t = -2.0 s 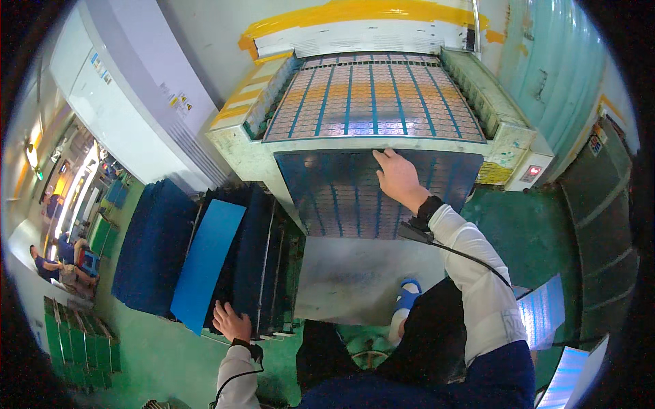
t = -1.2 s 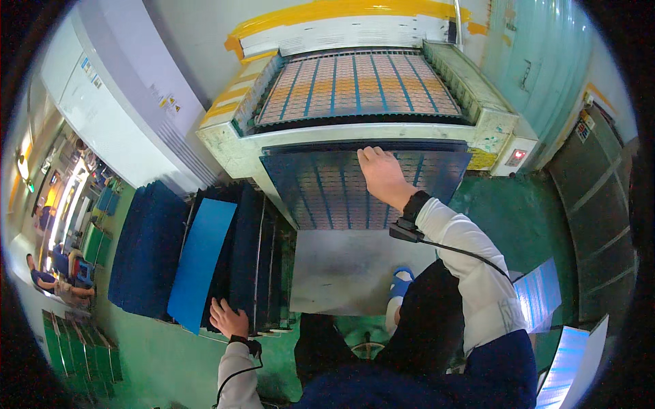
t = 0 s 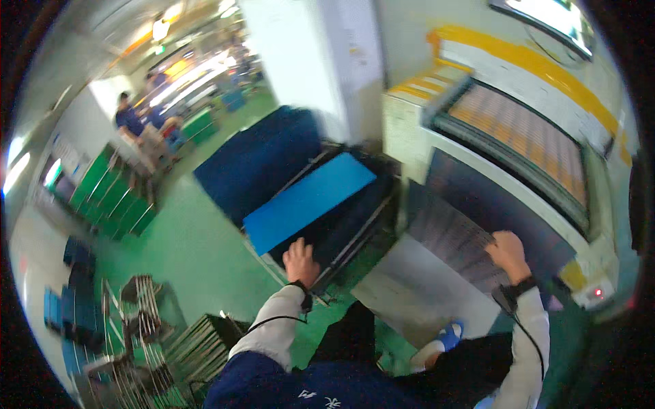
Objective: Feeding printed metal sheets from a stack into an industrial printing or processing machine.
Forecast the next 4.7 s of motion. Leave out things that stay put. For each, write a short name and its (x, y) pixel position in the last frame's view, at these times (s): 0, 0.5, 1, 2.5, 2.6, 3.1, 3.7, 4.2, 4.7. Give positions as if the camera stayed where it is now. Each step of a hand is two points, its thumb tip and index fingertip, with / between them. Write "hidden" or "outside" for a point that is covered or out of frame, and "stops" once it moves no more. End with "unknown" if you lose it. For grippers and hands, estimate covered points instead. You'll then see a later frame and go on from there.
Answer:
copper-patterned sheet with blue stripes: (466, 243) (483, 235) (520, 145) (513, 179) (513, 179) (512, 170) (518, 164) (519, 159) (523, 143)
right hand: (489, 246)/(493, 246) (528, 240)/(535, 238) (570, 236)/(570, 218) (519, 228)/(506, 235) (520, 225)/(506, 231) (517, 213)/(502, 219) (516, 207)/(504, 209) (511, 221)/(516, 218) (514, 231)/(521, 209)

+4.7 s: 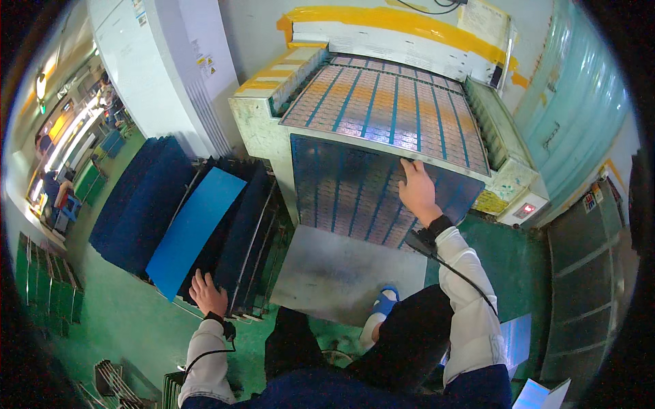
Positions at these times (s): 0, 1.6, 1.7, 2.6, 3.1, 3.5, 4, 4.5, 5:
copper-patterned sheet with blue stripes: (368, 194) (357, 223) (355, 223) (353, 220) (387, 139) (371, 149) (390, 154) (389, 144) (390, 137)
right hand: (403, 183)/(403, 159) (388, 214)/(391, 205) (388, 213)/(391, 204) (386, 212)/(394, 209) (438, 189)/(440, 178) (410, 216)/(410, 205) (385, 213)/(380, 214) (377, 191)/(366, 194) (378, 179)/(367, 186)

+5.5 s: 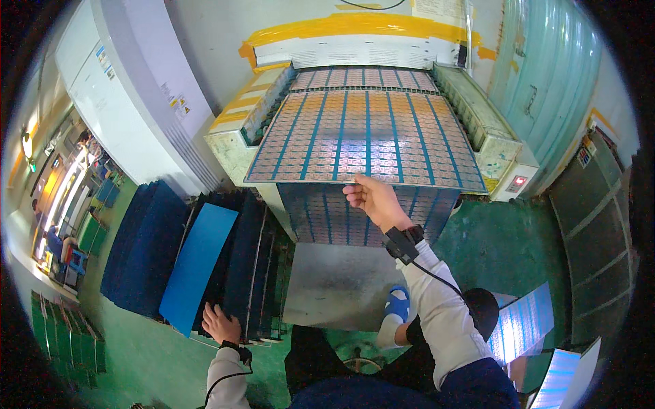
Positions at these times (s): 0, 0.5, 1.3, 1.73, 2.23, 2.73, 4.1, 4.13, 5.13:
copper-patterned sheet with blue stripes: (360, 133) (360, 127) (365, 117) (366, 83) stops
copper-patterned sheet with blue stripes: (348, 217) (348, 217) (348, 217) (348, 217) (358, 196) (340, 217) (330, 241) (323, 238) (347, 168)
left hand: (231, 318)/(216, 306) (230, 319)/(214, 306) (229, 319)/(213, 307) (229, 320)/(213, 308) (228, 320)/(213, 308) (230, 319)/(215, 306) (232, 311)/(222, 299) stops
right hand: (359, 173)/(351, 180) (360, 166)/(355, 172) (359, 182)/(365, 161) (369, 178)/(370, 160) (371, 173)/(369, 167) (368, 182)/(371, 176) (389, 207)/(392, 202) (392, 203)/(397, 198) (395, 210)/(396, 208)

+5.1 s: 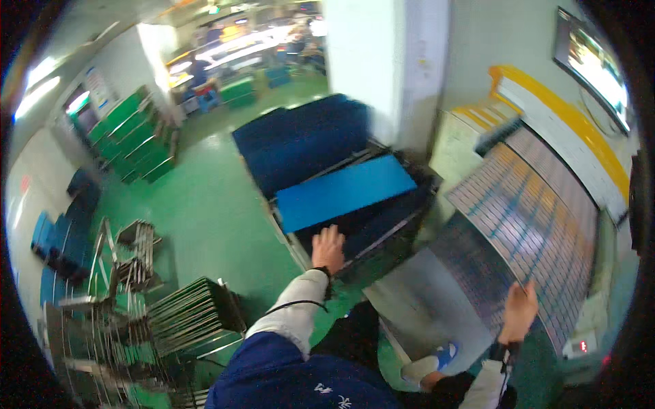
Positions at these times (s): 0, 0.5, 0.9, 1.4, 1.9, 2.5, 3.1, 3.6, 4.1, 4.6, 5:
copper-patterned sheet with blue stripes: (532, 230) (529, 225) (531, 224) (530, 223) (530, 222) (530, 217) (528, 217) (530, 208) stops
copper-patterned sheet with blue stripes: (476, 266) (476, 266) (476, 266) (476, 266) (476, 266) (476, 266) (476, 266) (476, 266) (475, 283) (470, 294) (446, 290)
left hand: (338, 253)/(340, 236) (330, 253)/(328, 234) (327, 255)/(327, 238) (326, 257)/(325, 241) (325, 261)/(324, 245) (325, 266)/(323, 249) (323, 268)/(320, 252) stops
right hand: (517, 285)/(518, 284) (515, 273)/(510, 273) (516, 266)/(511, 266) (516, 262)/(513, 262) (516, 260)/(512, 260) (518, 257)/(513, 256) (506, 259)/(507, 256) (498, 271)/(508, 258) (497, 272)/(499, 266) (488, 277)/(492, 277) (472, 283)/(483, 285)

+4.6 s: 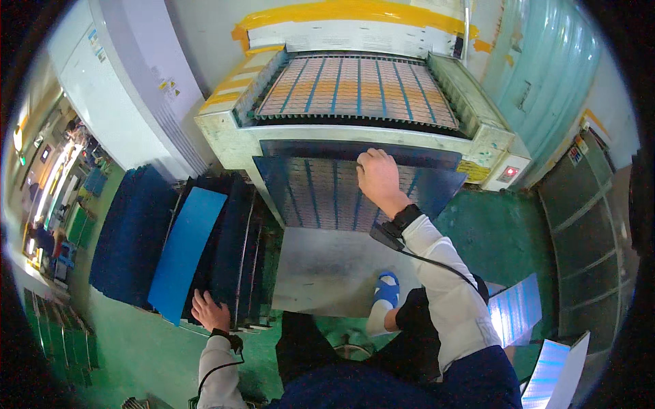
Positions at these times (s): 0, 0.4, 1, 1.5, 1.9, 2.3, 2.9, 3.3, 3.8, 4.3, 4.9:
copper-patterned sheet with blue stripes: (348, 194) (316, 213) (316, 220) (314, 228) (313, 226) (334, 157) (319, 124) (316, 134) (325, 136) (336, 126) (340, 118)
right hand: (358, 168)/(362, 164) (346, 186)/(359, 178) (354, 199)/(360, 192) (353, 213)/(356, 208) (355, 211)/(360, 205) (415, 148)/(420, 142) (397, 157)/(385, 158) (369, 187)/(369, 184) (366, 179)/(365, 179) (369, 166)/(368, 166) (369, 155)/(367, 155)

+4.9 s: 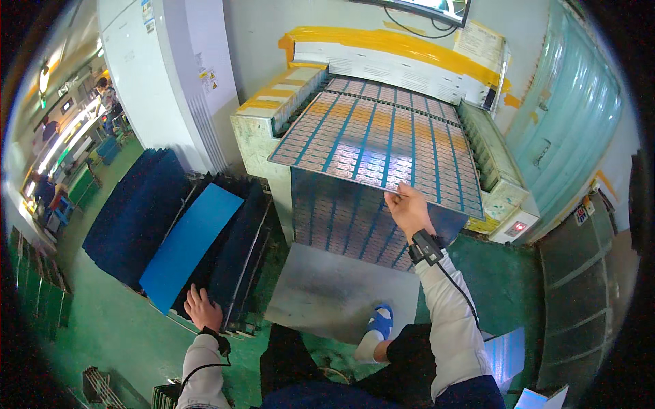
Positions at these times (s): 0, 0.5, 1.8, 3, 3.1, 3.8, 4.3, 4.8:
copper-patterned sheet with blue stripes: (381, 141) (385, 134) (373, 113) stops
copper-patterned sheet with blue stripes: (356, 217) (356, 217) (363, 220) (344, 232) (342, 231) (347, 237) (351, 245) (362, 224)
right hand: (400, 182)/(397, 181) (400, 175)/(394, 176) (387, 199)/(392, 195) (379, 231)/(381, 225) (379, 230)/(382, 225) (377, 234)/(383, 229) (374, 241)/(379, 235) (397, 219)/(403, 213)

